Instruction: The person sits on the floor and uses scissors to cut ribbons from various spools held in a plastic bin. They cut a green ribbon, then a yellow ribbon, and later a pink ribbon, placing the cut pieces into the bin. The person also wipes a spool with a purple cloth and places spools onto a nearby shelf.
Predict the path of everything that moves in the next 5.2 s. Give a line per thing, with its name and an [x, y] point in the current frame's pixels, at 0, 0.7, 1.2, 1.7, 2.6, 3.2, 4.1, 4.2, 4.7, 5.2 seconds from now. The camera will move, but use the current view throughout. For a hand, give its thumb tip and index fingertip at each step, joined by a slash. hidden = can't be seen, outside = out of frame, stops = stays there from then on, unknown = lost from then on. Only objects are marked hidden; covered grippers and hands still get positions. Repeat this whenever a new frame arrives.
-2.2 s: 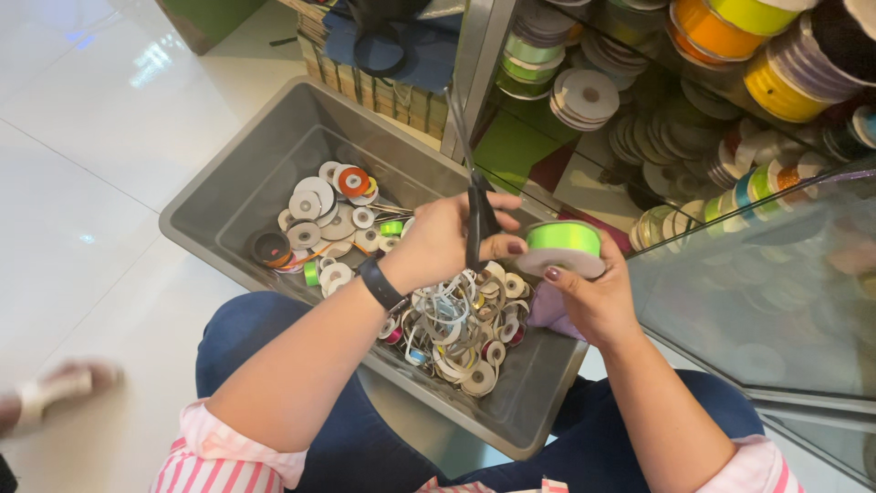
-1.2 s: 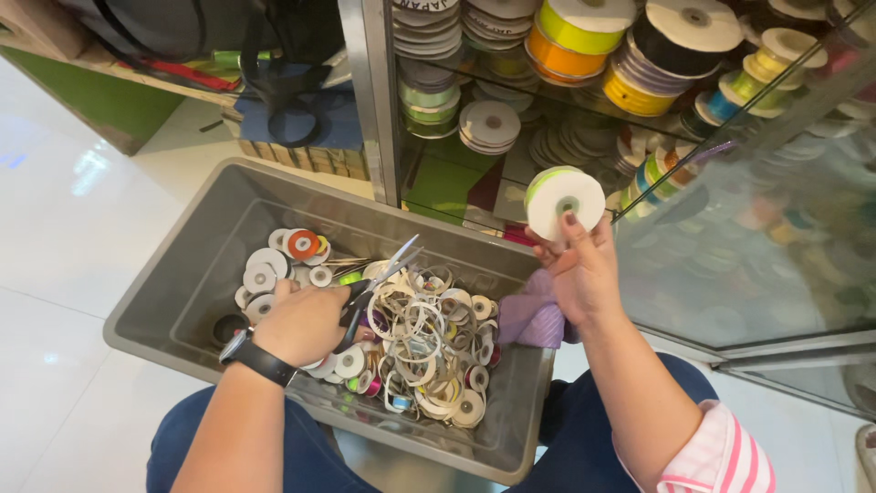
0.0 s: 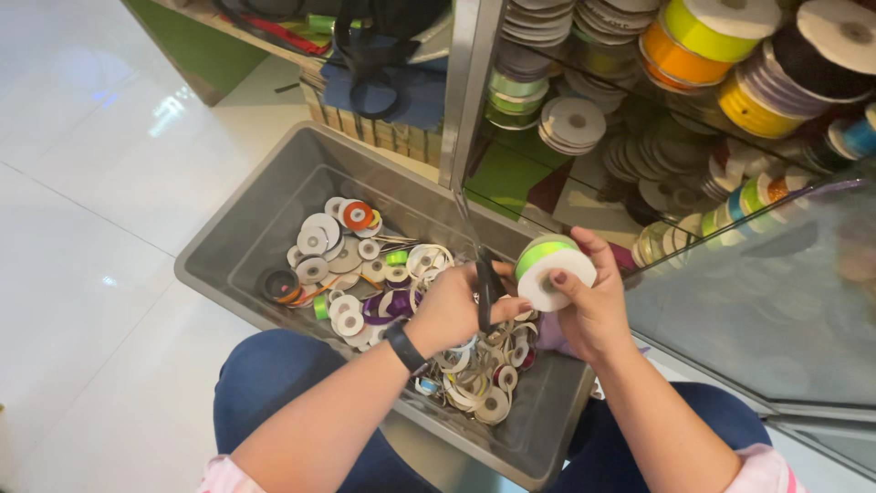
black-handled scissors: [480, 253] [513, 277] [510, 281] [509, 281] [498, 288] [502, 300] [469, 243] [458, 240] [470, 245] [516, 278]
neon green ribbon spool: [554, 273] [558, 280] [563, 284] [569, 285] [551, 306] [540, 320] [541, 277] [533, 269] [593, 264] [585, 264]
left hand: [527, 312]/[518, 276] [530, 349]/[487, 305] [525, 353]/[480, 307] [515, 340]/[477, 304] [462, 309]/[463, 298] [483, 332]/[466, 290] [531, 276]/[524, 277] [522, 271]/[518, 266] [521, 294]/[497, 254] [534, 342]/[493, 305]
right hand: [553, 274]/[577, 233] [535, 310]/[555, 262] [535, 316]/[554, 265] [544, 315]/[562, 269] [529, 335]/[540, 294] [521, 348]/[525, 308] [536, 298]/[524, 272] [546, 297]/[561, 235] [588, 277]/[578, 240] [584, 273]/[579, 249]

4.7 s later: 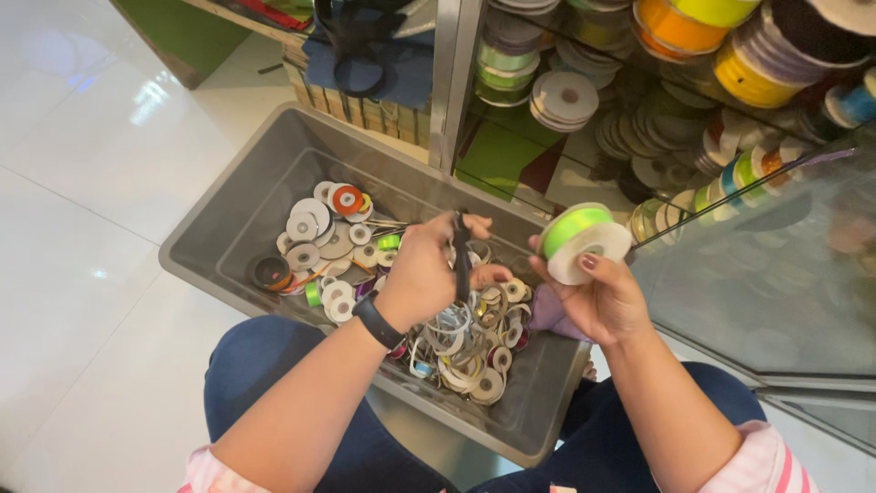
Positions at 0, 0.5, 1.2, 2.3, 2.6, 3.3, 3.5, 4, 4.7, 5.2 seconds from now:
black-handled scissors: [458, 226] [507, 260] [505, 254] [493, 251] [495, 248] [483, 248] [483, 250] [482, 257] [480, 266] [474, 269]
neon green ribbon spool: [584, 244] [576, 244] [570, 242] [554, 250] [548, 254] [537, 259] [532, 262] [528, 268] [524, 281] [525, 281]
left hand: [511, 275]/[486, 235] [526, 323]/[484, 288] [498, 295]/[477, 280] [510, 311]/[464, 276] [473, 288]/[459, 261] [484, 298]/[448, 266] [486, 301]/[449, 266] [450, 277]/[445, 267] [438, 271]/[448, 260] [435, 278]/[438, 268]
right hand: [579, 256]/[568, 220] [575, 253]/[570, 229] [579, 244]/[562, 224] [548, 263]/[563, 228] [537, 269]/[557, 238] [516, 275]/[536, 240] [513, 283]/[532, 243] [509, 291]/[525, 254] [501, 304]/[506, 269] [504, 301]/[511, 272]

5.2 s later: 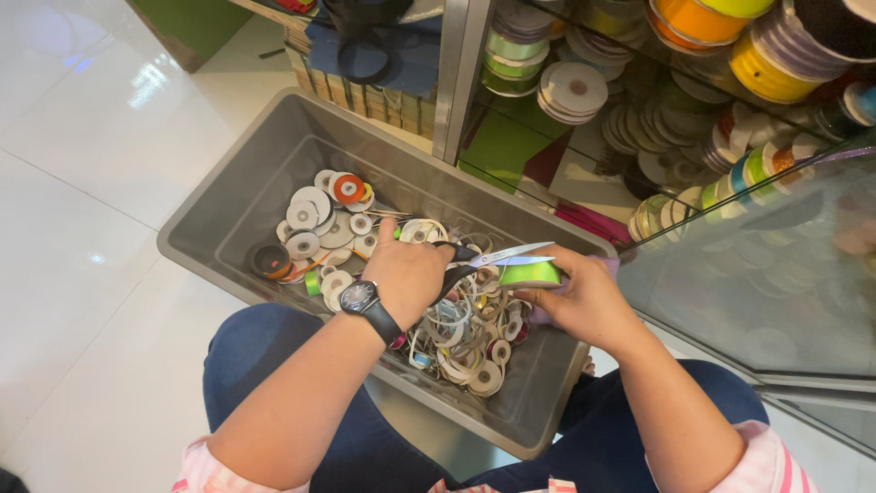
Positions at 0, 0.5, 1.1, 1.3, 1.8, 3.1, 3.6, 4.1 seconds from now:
black-handled scissors: [478, 262] [479, 263] [483, 271] [482, 274] [494, 250] [495, 257] [462, 215] [433, 203]
neon green ribbon spool: [530, 275] [533, 278] [533, 286] [533, 290] [545, 260] [537, 270] [542, 255] [532, 233]
left hand: [438, 269]/[440, 260] [452, 288]/[444, 258] [465, 303]/[451, 262] [456, 303]/[447, 273] [474, 295]/[456, 259] [452, 286]/[460, 276] [523, 247]/[517, 233] [511, 249]/[498, 206]
right hand: [508, 294]/[516, 266] [512, 302]/[513, 271] [519, 312]/[518, 282] [519, 316]/[517, 284] [530, 285]/[543, 249] [522, 289]/[534, 257] [527, 268]/[525, 254] [574, 246]/[565, 197]

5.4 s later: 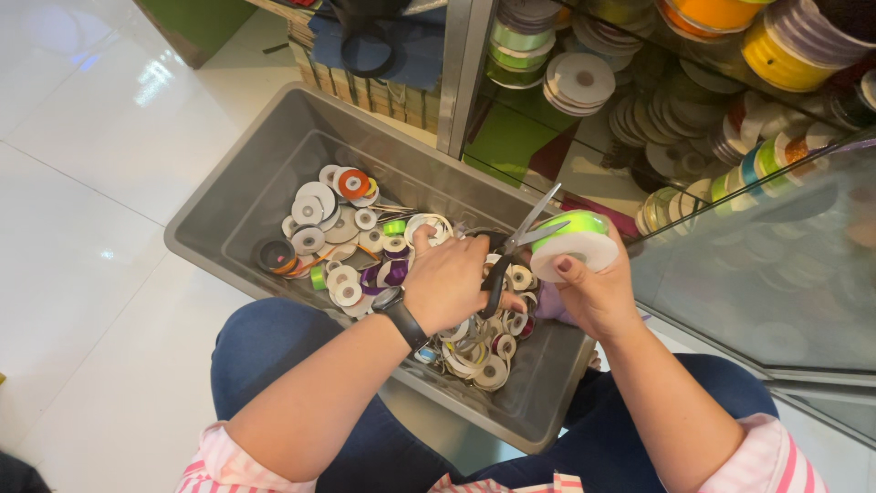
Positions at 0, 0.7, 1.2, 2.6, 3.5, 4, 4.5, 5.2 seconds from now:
black-handled scissors: [512, 242] [507, 244] [502, 243] [471, 217] [508, 250] [512, 252] [512, 246] [502, 239]
left hand: [526, 306]/[481, 263] [515, 293]/[479, 273] [471, 277]/[467, 266] [527, 272]/[514, 220] [530, 307]/[484, 274] [531, 311]/[486, 276] [524, 300]/[480, 282] [513, 298]/[470, 258]
right hand: [555, 258]/[573, 227] [553, 256]/[572, 227] [533, 272]/[553, 234] [553, 256]/[556, 224] [571, 243]/[564, 223] [567, 251]/[564, 233] [569, 248]/[566, 226] [544, 260]/[561, 226]

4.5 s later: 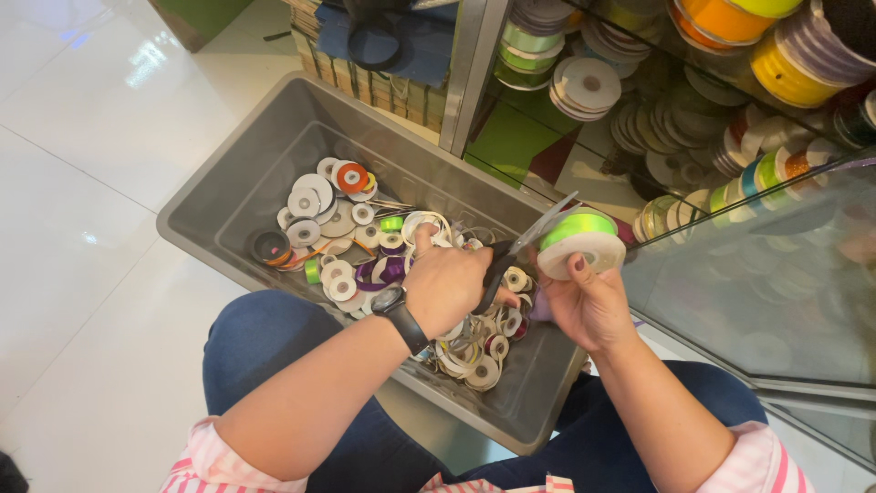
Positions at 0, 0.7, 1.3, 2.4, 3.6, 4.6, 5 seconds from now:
black-handled scissors: [516, 246] [507, 240] [502, 242] [457, 182] [430, 188] [412, 169] [403, 161]
neon green ribbon spool: [580, 244] [563, 248] [553, 255] [551, 250] [549, 223] outside hidden
left hand: [527, 302]/[481, 281] [516, 299]/[473, 257] [472, 271]/[463, 251] [504, 230]/[496, 221] [504, 222]/[493, 200] [484, 203]/[483, 185] [472, 194]/[468, 174]
right hand: [574, 251]/[572, 229] [548, 262]/[566, 229] [523, 274]/[545, 240] [530, 270]/[556, 232] [546, 237]/[559, 207] outside [650, 18]/outside

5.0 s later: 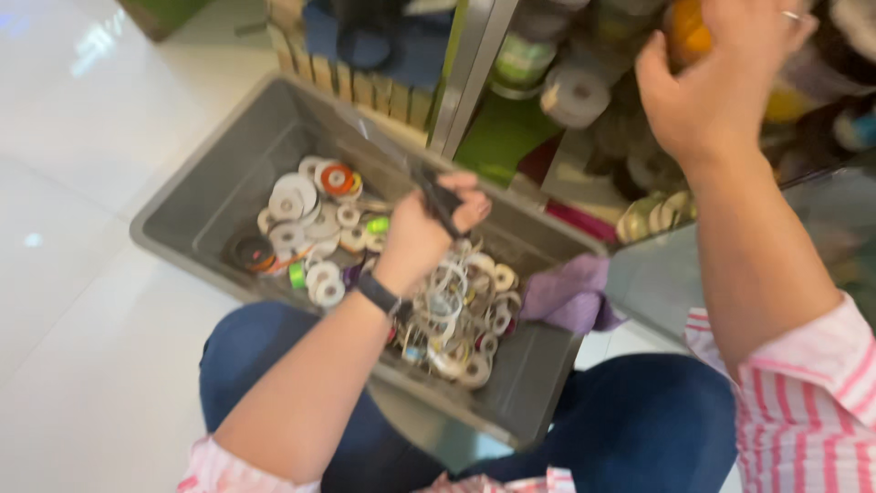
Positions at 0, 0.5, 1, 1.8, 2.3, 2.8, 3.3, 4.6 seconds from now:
black-handled scissors: [415, 171] [460, 192] [370, 169] [419, 199] [417, 193] [418, 185] [427, 190] [437, 212]
small copper-orange ribbon spool: hidden hidden hidden [473, 280] [488, 272] [552, 210] [666, 177] hidden
left hand: [487, 206]/[478, 184] [441, 244]/[432, 224] [348, 207]/[339, 204] [386, 251]/[377, 243] [390, 242]/[384, 232] [402, 234]/[386, 201] [409, 235]/[395, 204] [406, 248]/[401, 243]
right hand: [660, 38]/[693, 17] [546, 264]/[539, 228] [532, 280]/[523, 246] [467, 283]/[470, 271] [481, 272]/[495, 273] [541, 218]/[567, 205] [651, 179]/[679, 188] [497, 300]/[490, 277]

